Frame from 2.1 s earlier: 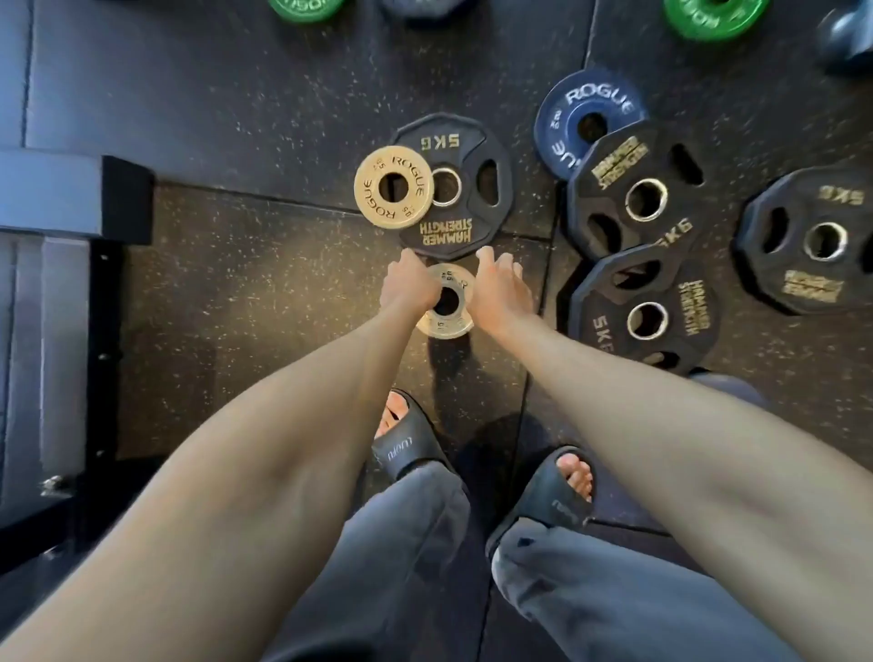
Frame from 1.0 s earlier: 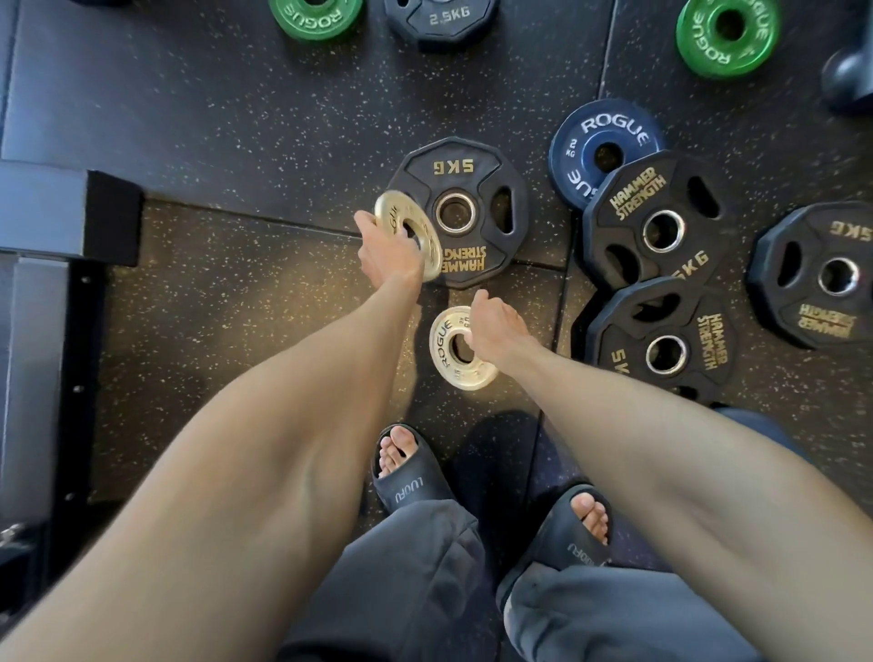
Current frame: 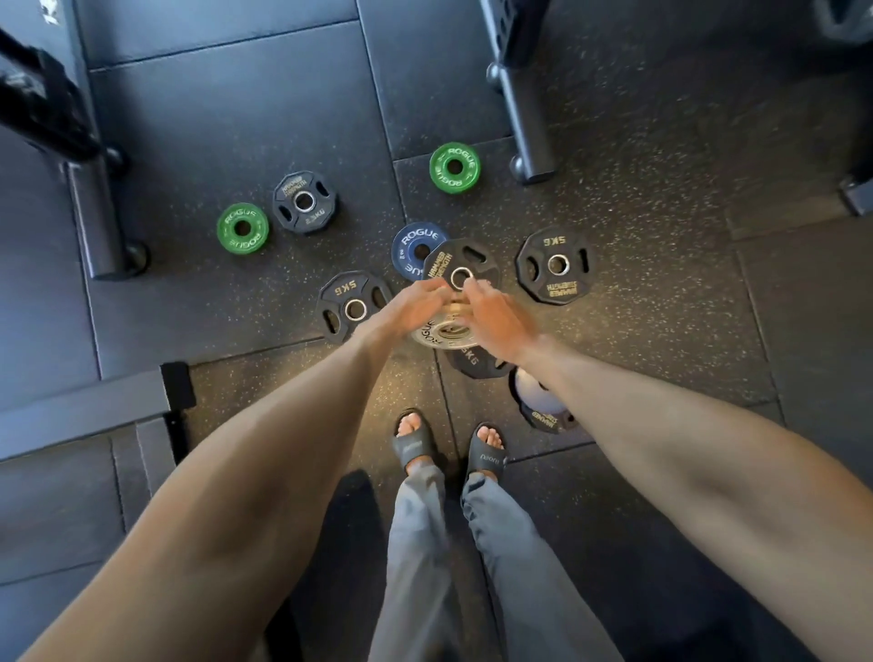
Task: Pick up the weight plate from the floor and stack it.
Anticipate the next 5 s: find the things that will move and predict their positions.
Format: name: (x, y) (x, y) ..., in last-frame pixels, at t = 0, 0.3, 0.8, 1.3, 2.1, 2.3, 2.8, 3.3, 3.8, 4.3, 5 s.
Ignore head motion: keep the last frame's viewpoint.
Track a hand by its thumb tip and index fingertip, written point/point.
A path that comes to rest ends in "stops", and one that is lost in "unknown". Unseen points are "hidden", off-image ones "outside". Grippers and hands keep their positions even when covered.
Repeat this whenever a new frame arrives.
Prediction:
small cream Rogue weight plate: (445, 314) (519, 267) (714, 202) (752, 206) (583, 337) (565, 351) (567, 368) (575, 373) (564, 351) (500, 258) hidden
small cream Rogue weight plate: (447, 329) (507, 302) (672, 255) (728, 244) (574, 382) (569, 386) (562, 385) (564, 385) (553, 366) (494, 267) (466, 239)
blue Rogue weight plate: (542, 390) (542, 390) (542, 390) (542, 390) (542, 390) (542, 390) (557, 389) (562, 391) (557, 367) (503, 271) (462, 254)
left hand: (449, 299)/(457, 304) (505, 296)/(516, 278) (667, 238)/(681, 215) (695, 207)/(683, 206) (555, 366)/(542, 344) (556, 375)/(547, 347) (562, 384)/(541, 352) (560, 385)/(550, 362) (550, 364)/(544, 347) (491, 253)/(489, 242) (420, 242)/(392, 249)
right hand: (461, 318)/(471, 303) (536, 292)/(542, 283) (697, 238)/(709, 225) (733, 235)/(733, 228) (572, 369)/(577, 369) (570, 374)/(573, 373) (560, 370)/(562, 365) (567, 374)/(580, 356) (559, 370)/(557, 348) (502, 272)/(504, 258) (472, 244)/(467, 243)

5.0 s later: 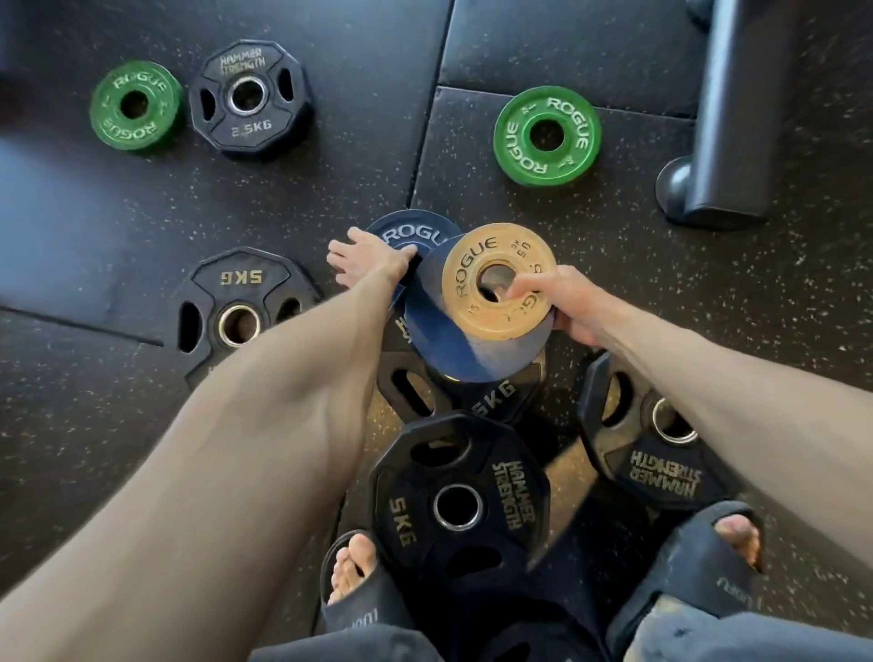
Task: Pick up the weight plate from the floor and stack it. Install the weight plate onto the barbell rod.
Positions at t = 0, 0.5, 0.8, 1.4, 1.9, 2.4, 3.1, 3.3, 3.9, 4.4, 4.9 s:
small cream Rogue weight plate: (498, 281) (501, 282) (517, 294) outside hidden hidden hidden hidden hidden hidden hidden
blue Rogue weight plate: (477, 308) (479, 306) (496, 317) hidden hidden hidden hidden hidden hidden hidden hidden
blue Rogue weight plate: (412, 257) (412, 259) (421, 260) (644, 307) hidden hidden hidden hidden hidden hidden hidden
left hand: (414, 248)/(358, 239) (410, 248)/(359, 223) (420, 229)/(381, 213) (656, 288)/(613, 166) unknown
right hand: (505, 297)/(501, 288) (508, 298)/(504, 294) (528, 311)/(524, 306) outside unknown

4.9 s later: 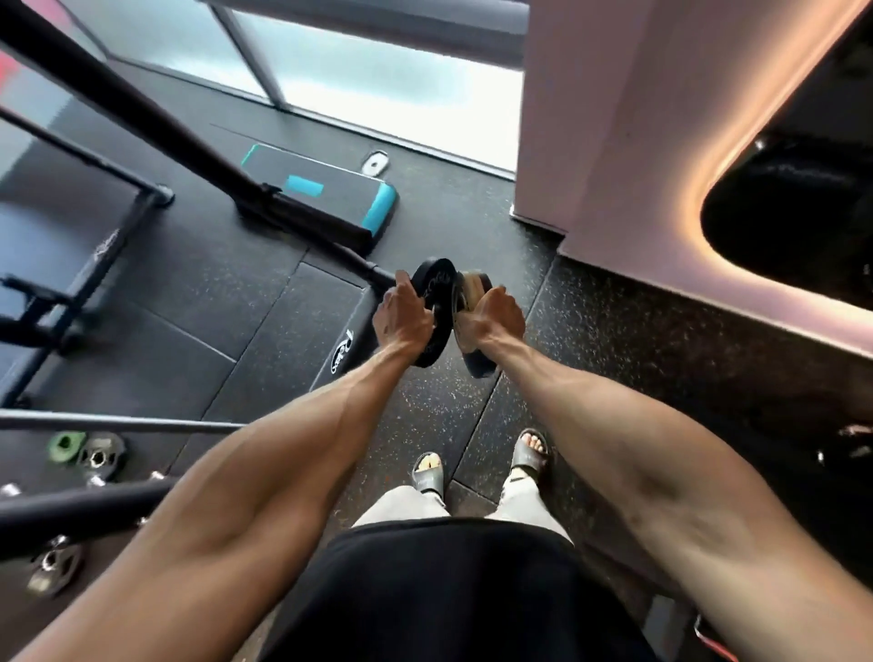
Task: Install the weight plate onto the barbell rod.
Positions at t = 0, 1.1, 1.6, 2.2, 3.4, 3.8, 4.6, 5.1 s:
small cream Rogue weight plate: hidden hidden hidden hidden hidden hidden (399, 294) (396, 321)
small cream Rogue weight plate: (467, 308) (413, 283) (397, 265) (381, 236) (381, 205) (420, 227) (410, 287) (417, 298)
blue Rogue weight plate: (479, 328) (411, 292) (393, 268) (388, 218) (393, 193) (431, 235) (398, 314) (396, 338)
blue Rogue weight plate: (432, 311) (366, 238) (354, 230) (327, 217) (286, 212) stops
left hand: (420, 301)/(407, 280) (338, 227)/(325, 208) (324, 223)/(316, 208) (307, 214)/(292, 193) (319, 223)/(326, 241) (384, 238)/(417, 252) (378, 303)/(370, 314) (380, 318)/(338, 339)
right hand: (453, 311)/(480, 312) (396, 278)/(420, 275) (385, 260)/(407, 249) (378, 216)/(388, 200) (381, 179)/(387, 169) (432, 209)/(437, 207) (423, 264)/(426, 253) (417, 265)/(418, 265)

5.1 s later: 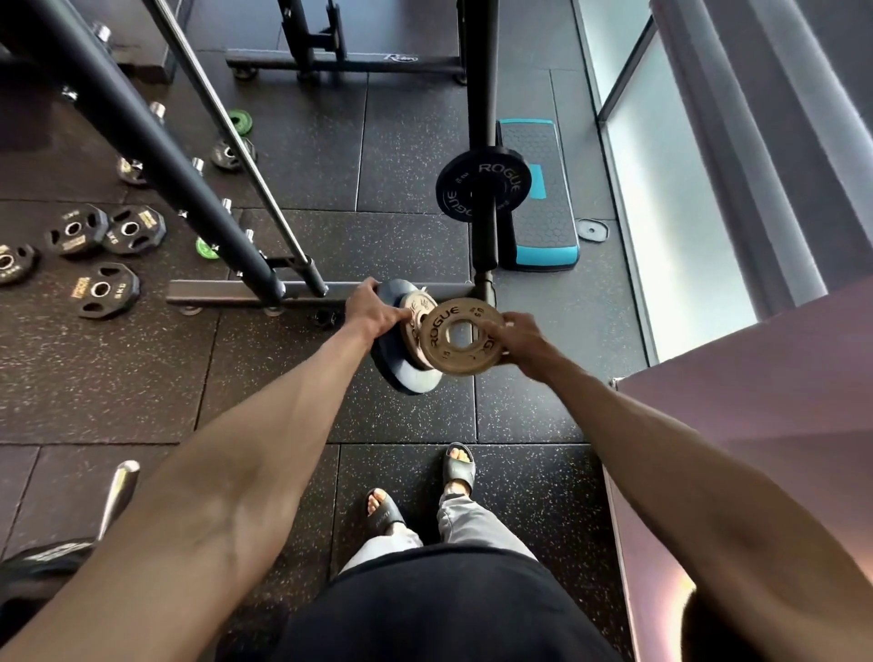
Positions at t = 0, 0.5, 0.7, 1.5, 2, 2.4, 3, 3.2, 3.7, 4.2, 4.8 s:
small cream Rogue weight plate: (421, 329) (424, 346) (427, 344) (432, 336) (428, 325) (421, 311) (154, 356) (37, 375) outside outside outside
small cream Rogue weight plate: (462, 336) (485, 269) (484, 269) (472, 225) (471, 195) (484, 201) (484, 201) (484, 201) hidden hidden hidden
blue Rogue weight plate: (406, 337) (410, 348) (412, 346) (419, 338) (416, 326) (408, 314) (162, 383) (53, 402) outside outside outside
left hand: (415, 314)/(382, 287) (430, 335)/(408, 299) (431, 332)/(408, 294) (434, 327)/(408, 294) (431, 313)/(405, 283) (415, 302)/(389, 273) (90, 367)/(79, 382) outside outside outside outside
right hand: (479, 322)/(482, 322) (491, 266)/(496, 250) (504, 253)/(500, 258) (505, 208)/(501, 205) (507, 165)/(503, 160) (429, 212)/(420, 204) (118, 342)/(173, 358) (4, 364)/(63, 375) outside outside outside

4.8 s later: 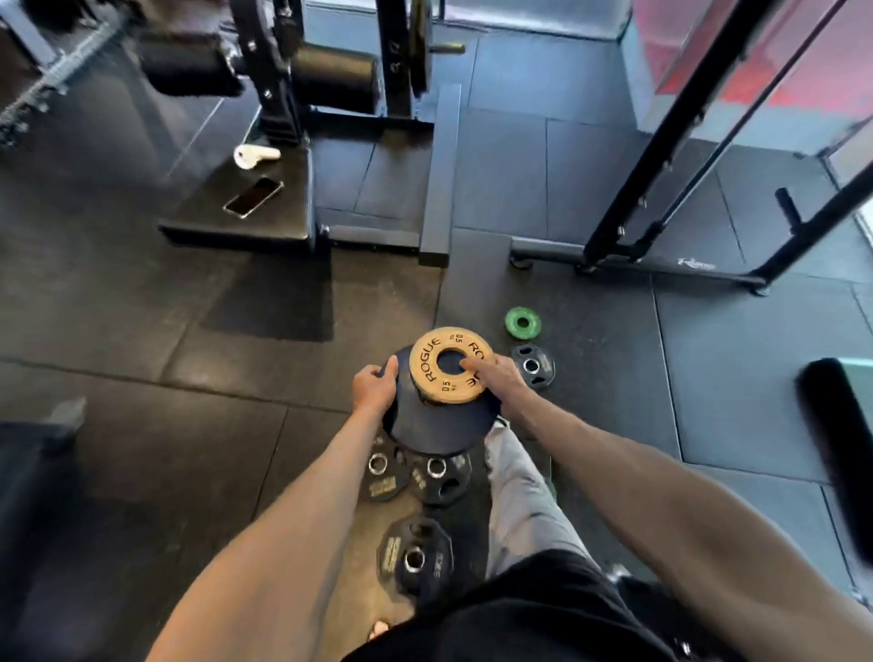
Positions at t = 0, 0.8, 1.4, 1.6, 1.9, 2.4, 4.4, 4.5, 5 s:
small cream Rogue weight plate: (452, 363) (498, 127) (552, 45) (583, 30) (646, 5) outside (861, 58) stops
blue Rogue weight plate: (439, 397) (488, 149) (536, 59) (567, 43) (627, 15) (732, 2) outside outside outside
left hand: (398, 347)/(397, 374) (473, 114)/(468, 130) (537, 30)/(527, 35) (571, 16)/(562, 23) outside outside outside outside outside
right hand: (462, 356)/(464, 354) (507, 123)/(507, 122) (559, 46)/(560, 46) (591, 30)/(591, 32) (651, 4)/(650, 9) outside/(758, 2) (872, 53)/(868, 64) outside/(869, 64) (868, 50)/(861, 59)

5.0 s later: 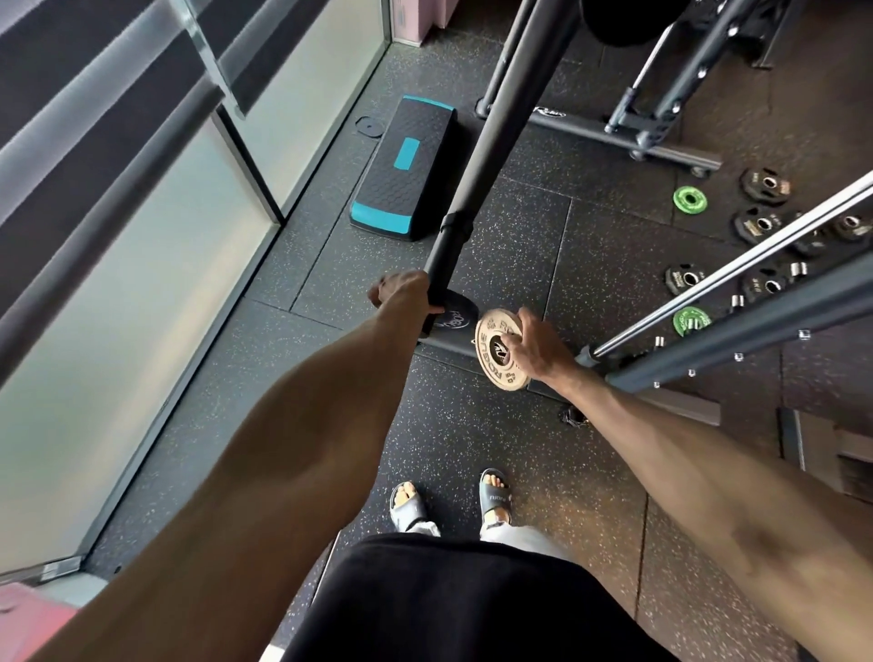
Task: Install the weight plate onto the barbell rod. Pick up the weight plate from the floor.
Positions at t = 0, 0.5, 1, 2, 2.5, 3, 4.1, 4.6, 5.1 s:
small cream Rogue weight plate: (503, 349) (416, 354) (412, 328) (428, 294) (438, 278) (435, 285) hidden hidden hidden
blue Rogue weight plate: (439, 311) (424, 294) (424, 294) (424, 294) (424, 294) (424, 294) hidden hidden hidden
left hand: (439, 280)/(408, 278) (381, 320)/(386, 322) (384, 314)/(396, 301) (420, 294)/(423, 303) (420, 268)/(425, 281) (428, 284)/(408, 259) outside outside outside
right hand: (506, 335)/(514, 331) (420, 344)/(417, 340) (419, 320)/(434, 307) (437, 296)/(445, 295) (457, 290)/(459, 274) (470, 330)/(467, 321) outside outside outside

